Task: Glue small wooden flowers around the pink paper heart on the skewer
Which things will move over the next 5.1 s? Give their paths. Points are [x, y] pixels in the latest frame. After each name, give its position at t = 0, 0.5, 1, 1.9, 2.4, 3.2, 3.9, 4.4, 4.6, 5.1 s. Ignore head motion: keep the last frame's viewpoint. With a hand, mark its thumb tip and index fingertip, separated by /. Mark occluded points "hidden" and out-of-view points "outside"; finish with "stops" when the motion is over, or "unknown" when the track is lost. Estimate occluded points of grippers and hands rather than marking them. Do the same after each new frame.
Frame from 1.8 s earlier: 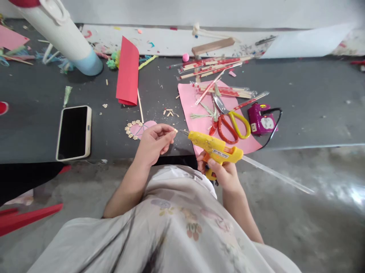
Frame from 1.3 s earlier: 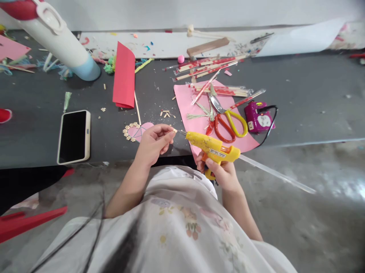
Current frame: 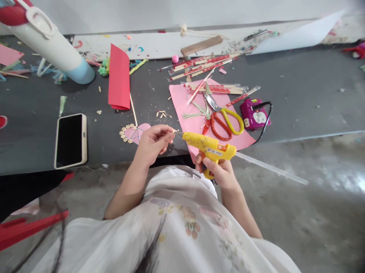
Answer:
yellow hot glue gun: [209, 149] [210, 149] [210, 149] [235, 123] [225, 107] [220, 115] stops
small wooden flower cluster: [174, 131] [175, 131] [174, 132] [169, 127] [158, 126] [157, 130] [157, 132] [166, 131] stops
tiny wooden stick piece: hidden hidden hidden hidden hidden hidden [164, 121] [169, 129] [168, 131] [168, 132]
left hand: [177, 134]/[173, 132] [177, 134]/[174, 132] [177, 134]/[174, 132] [172, 129]/[168, 129] [160, 127]/[157, 127] [159, 132]/[156, 133] [160, 132]/[157, 134] [170, 133]/[166, 135] [170, 133]/[166, 136] [171, 134]/[165, 138]
right hand: [202, 158]/[198, 159] [203, 158]/[198, 162] [204, 158]/[199, 163] [223, 133]/[230, 124] [226, 118]/[235, 110] [170, 122]/[168, 124] [166, 122]/[166, 123] [168, 130]/[171, 130] [171, 131]/[171, 133] [171, 132]/[170, 135]

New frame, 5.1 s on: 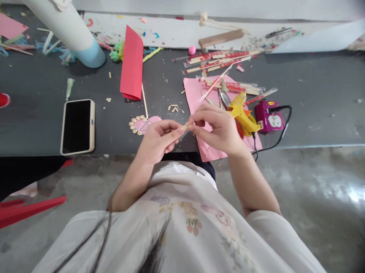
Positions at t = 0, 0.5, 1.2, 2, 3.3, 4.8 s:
left hand: [190, 129]/[181, 132] [190, 130]/[184, 131] [189, 128]/[185, 130] [182, 129]/[185, 128] [183, 127]/[181, 128] [184, 125]/[178, 127]
right hand: [190, 126]/[188, 129] [189, 128]/[188, 130] [189, 128]/[191, 129] [188, 128]/[187, 127] [183, 129]/[183, 126] [183, 128]/[182, 127]

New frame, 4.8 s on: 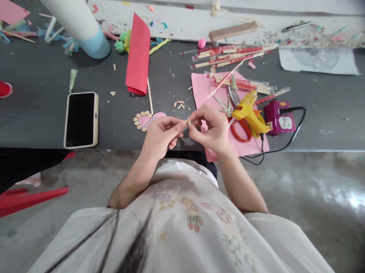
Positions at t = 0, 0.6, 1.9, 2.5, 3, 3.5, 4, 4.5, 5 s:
yellow hot glue gun: [250, 114] [250, 114] [250, 114] [250, 114] [250, 114] [250, 114] [250, 114] [249, 110] [264, 109]
small wooden flower cluster: [186, 122] [187, 122] [185, 130] [184, 130] [182, 127] [173, 119] [176, 119] [189, 115] [194, 114]
tiny wooden stick piece: [189, 121] [189, 122] [187, 130] [185, 130] [188, 127] [188, 125] [194, 123] stops
left hand: [193, 123]/[185, 125] [194, 124]/[186, 127] [193, 133]/[182, 134] [190, 134]/[184, 133] [188, 128]/[180, 131] [179, 118]/[172, 123] [181, 119]/[174, 122] [194, 116]/[185, 120] [200, 116]/[190, 120]
right hand: [190, 125]/[189, 125] [191, 125]/[190, 124] [189, 132]/[187, 130] [187, 132]/[186, 131] [191, 129]/[190, 130] [191, 126]/[190, 127] [194, 124]/[192, 123] [247, 122]/[256, 111] [255, 120]/[261, 110]

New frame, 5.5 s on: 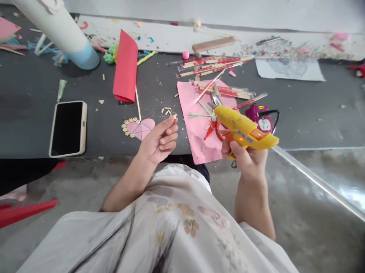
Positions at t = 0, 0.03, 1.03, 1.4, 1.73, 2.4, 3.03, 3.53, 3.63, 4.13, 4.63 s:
yellow hot glue gun: [244, 130] [241, 133] [219, 143] [219, 143] [219, 143] [219, 143] [217, 143] [232, 121] [234, 118] [222, 120] [218, 123]
small wooden flower cluster: [175, 117] [175, 117] [178, 122] [178, 122] [178, 122] [177, 122] [177, 122] [166, 118] [163, 117] [152, 118] [150, 120]
left hand: [173, 117]/[176, 122] [173, 117]/[176, 122] [180, 121]/[173, 133] [182, 122]/[170, 135] [182, 123]/[171, 134] [181, 121]/[171, 133] [181, 123]/[172, 133] [166, 115]/[164, 123] [163, 114]/[161, 123] [154, 115]/[152, 124] [154, 116]/[151, 126]
right hand: [230, 141]/[222, 136] [228, 143]/[219, 137] [212, 156]/[206, 158] [212, 156]/[205, 159] [213, 156]/[207, 160] [213, 156]/[206, 159] [212, 156]/[206, 157] unknown

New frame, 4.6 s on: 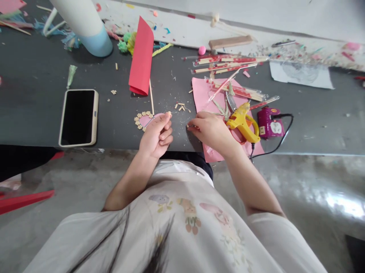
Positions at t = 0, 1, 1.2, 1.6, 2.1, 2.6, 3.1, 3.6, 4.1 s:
small wooden flower cluster: [169, 114] [174, 115] [180, 117] [185, 121] [184, 124] [185, 126] [186, 125] [187, 127] [187, 129]
tiny wooden stick piece: [188, 126] [188, 122] [190, 117] [186, 119] [186, 122] [189, 124] [191, 124] [193, 127] hidden
left hand: [174, 110]/[169, 120] [178, 112]/[172, 122] [184, 117]/[177, 126] [186, 119]/[180, 129] [190, 124]/[178, 133] [191, 126]/[178, 133] [191, 126]/[178, 134] [192, 127]/[180, 134] [190, 129]/[182, 136]
right hand: [192, 126]/[190, 128] [193, 126]/[190, 125] [189, 122]/[190, 120] [184, 124]/[187, 121] [186, 126]/[186, 123] [185, 132]/[186, 126] [186, 132]/[187, 124] [187, 132]/[187, 125] [186, 136]/[188, 129]

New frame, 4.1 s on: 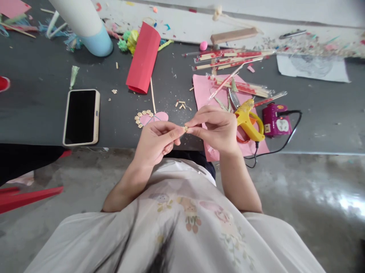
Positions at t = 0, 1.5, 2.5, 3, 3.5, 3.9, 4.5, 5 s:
small wooden flower cluster: [185, 128] [185, 130] [191, 135] [192, 135] [191, 135] [190, 135] [191, 136] [188, 133]
left hand: [188, 128]/[180, 135] [188, 128]/[180, 135] [185, 136]/[188, 137] [186, 136]/[188, 136] [185, 135]/[187, 135] [185, 137]/[186, 135] [184, 138]/[188, 137] [183, 134]/[184, 135]
right hand: [184, 135]/[186, 127] [184, 135]/[185, 128] [193, 140]/[196, 134] [192, 141]/[193, 134] [192, 137]/[192, 132] [191, 138]/[190, 133] [192, 144]/[193, 132] [194, 143]/[201, 127]

